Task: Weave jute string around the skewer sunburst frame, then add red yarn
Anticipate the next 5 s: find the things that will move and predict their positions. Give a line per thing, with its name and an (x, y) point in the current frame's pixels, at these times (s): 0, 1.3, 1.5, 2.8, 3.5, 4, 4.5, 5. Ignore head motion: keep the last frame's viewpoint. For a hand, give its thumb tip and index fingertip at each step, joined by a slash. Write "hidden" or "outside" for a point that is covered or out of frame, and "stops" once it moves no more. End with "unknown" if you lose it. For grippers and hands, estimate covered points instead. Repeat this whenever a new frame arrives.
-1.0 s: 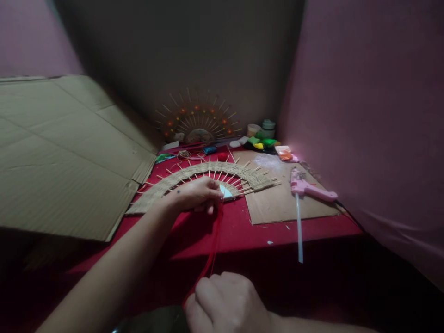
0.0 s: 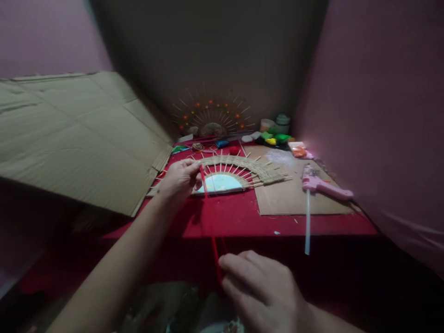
bundle of red yarn strands: (210, 220) (231, 220) (252, 223) (251, 190) (242, 193) (240, 189) (240, 187) (244, 186)
left hand: (204, 164)/(200, 169) (209, 194)/(212, 188) (250, 233)/(257, 214) (244, 193)/(245, 194) (244, 190)/(243, 186) (238, 179)/(240, 182) (233, 201)/(234, 200) (230, 198)/(230, 202)
right hand: (235, 283)/(224, 288) (269, 228)/(264, 235) (269, 226)/(264, 233) (257, 189)/(261, 192) (242, 187)/(242, 189) (242, 185)/(247, 185) (249, 179)/(254, 179) (256, 177)/(261, 176)

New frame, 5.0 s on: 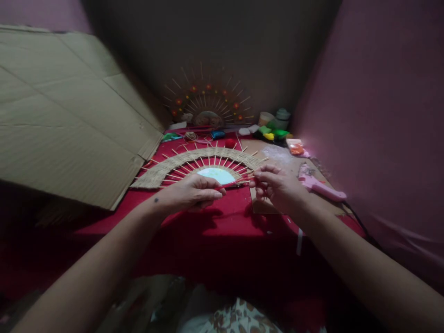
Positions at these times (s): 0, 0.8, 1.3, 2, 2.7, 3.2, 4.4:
bundle of red yarn strands: (239, 183) (238, 186) (225, 188) (228, 171) (229, 175) (234, 170) (235, 162)
left hand: (224, 195)/(224, 199) (217, 179)/(214, 187) (222, 178)/(219, 185) (213, 176)/(211, 181) (186, 162)/(189, 161) (231, 175)/(232, 169) (225, 158)/(223, 162)
right hand: (253, 174)/(258, 173) (247, 192)/(254, 190) (228, 184)/(225, 166) (235, 171)/(244, 176) (239, 165)/(253, 164) (242, 164)/(249, 168) (246, 164)/(240, 165)

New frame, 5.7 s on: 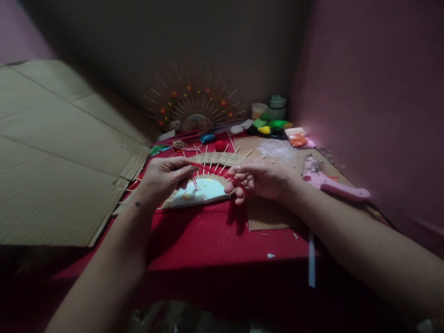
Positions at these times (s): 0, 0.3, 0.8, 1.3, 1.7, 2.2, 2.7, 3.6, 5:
bundle of red yarn strands: (216, 172) (216, 171) (214, 166) (214, 165) (215, 165) (215, 165) (210, 178) (214, 158) (218, 167)
left hand: (198, 168)/(200, 170) (197, 167)/(199, 169) (197, 166)/(198, 170) (196, 168)/(198, 170) (197, 168)/(198, 171) (196, 168)/(196, 170) (200, 173)/(202, 173) (194, 181)/(193, 187) (216, 198)/(219, 200)
right hand: (233, 170)/(231, 175) (232, 178)/(233, 175) (236, 174)/(237, 169) (241, 169)/(240, 163) (242, 168)/(241, 163) (241, 170)/(243, 165) (231, 166)/(225, 150) (227, 151)/(233, 154) (216, 143)/(219, 144)

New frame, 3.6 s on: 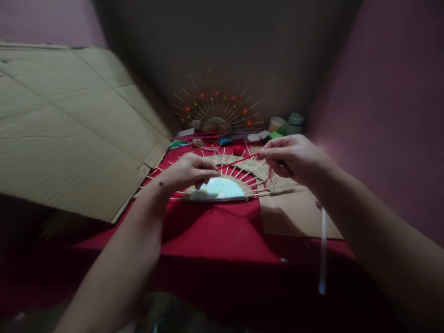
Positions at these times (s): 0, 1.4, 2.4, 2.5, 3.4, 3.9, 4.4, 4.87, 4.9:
bundle of red yarn strands: (243, 159) (245, 168) (229, 186) (228, 180) (209, 168) (211, 169) (219, 170) (234, 152) (236, 152)
left hand: (220, 177)/(216, 183) (239, 196)/(239, 198) (237, 179)/(229, 187) (229, 171)/(223, 178) (207, 151)/(208, 155) (208, 151)/(208, 155) (215, 159)/(213, 166) (213, 164)/(210, 169) (212, 164)/(210, 169)
right hand: (257, 155)/(264, 159) (248, 146)/(249, 148) (237, 178)/(242, 184) (242, 177)/(246, 182) (235, 157)/(231, 150) (228, 144)/(224, 139) (214, 159)/(227, 162) (248, 149)/(260, 150) (250, 148)/(262, 150)

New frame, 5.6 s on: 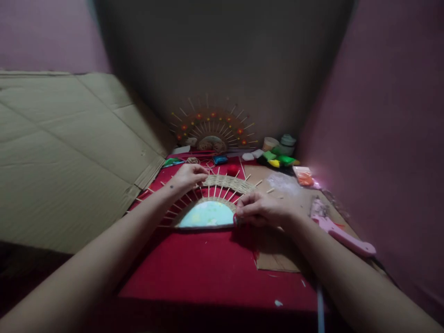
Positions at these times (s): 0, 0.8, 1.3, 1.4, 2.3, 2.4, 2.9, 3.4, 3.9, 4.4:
bundle of red yarn strands: (237, 220) (256, 223) (252, 227) (252, 228) (253, 229) (253, 230) (251, 231) (251, 234) (243, 249) (240, 235)
red yarn ball: (232, 170) (236, 150) (240, 190) (241, 192) (243, 190) (243, 191) (237, 204) (233, 211) (227, 235) (222, 238)
left hand: (210, 177)/(210, 176) (240, 149)/(241, 147) (241, 183)/(240, 190) (243, 184)/(242, 191) (228, 175)/(225, 177) (227, 174)/(225, 176) (226, 170)/(226, 174) (222, 164)/(215, 168) (220, 163)/(209, 168) (216, 161)/(212, 158)
right hand: (239, 213)/(243, 216) (244, 188)/(243, 196) (244, 189)/(237, 191) (242, 191)/(237, 194) (245, 187)/(242, 193) (245, 188)/(243, 195) (235, 210)/(239, 209) (231, 217)/(231, 218) (228, 243)/(237, 236) (232, 232)/(232, 226)

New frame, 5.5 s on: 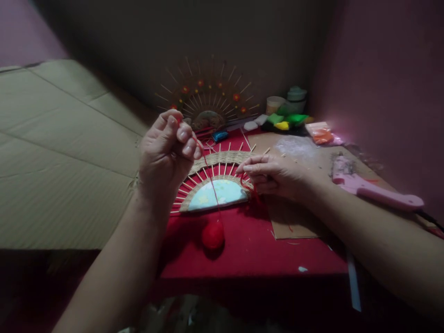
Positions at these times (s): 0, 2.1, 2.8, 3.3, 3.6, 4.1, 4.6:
bundle of red yarn strands: (248, 188) (267, 276) (259, 140) (256, 142) (254, 140) (302, 149) (276, 187)
red yarn ball: (213, 236) hidden (208, 135) (209, 140) (209, 140) (209, 140) hidden
right hand: (243, 171)/(242, 172) (267, 268)/(246, 257) (253, 117)/(246, 118) (245, 128)/(243, 133) (245, 126)/(243, 133) (284, 112)/(266, 122) (249, 155)/(227, 159)

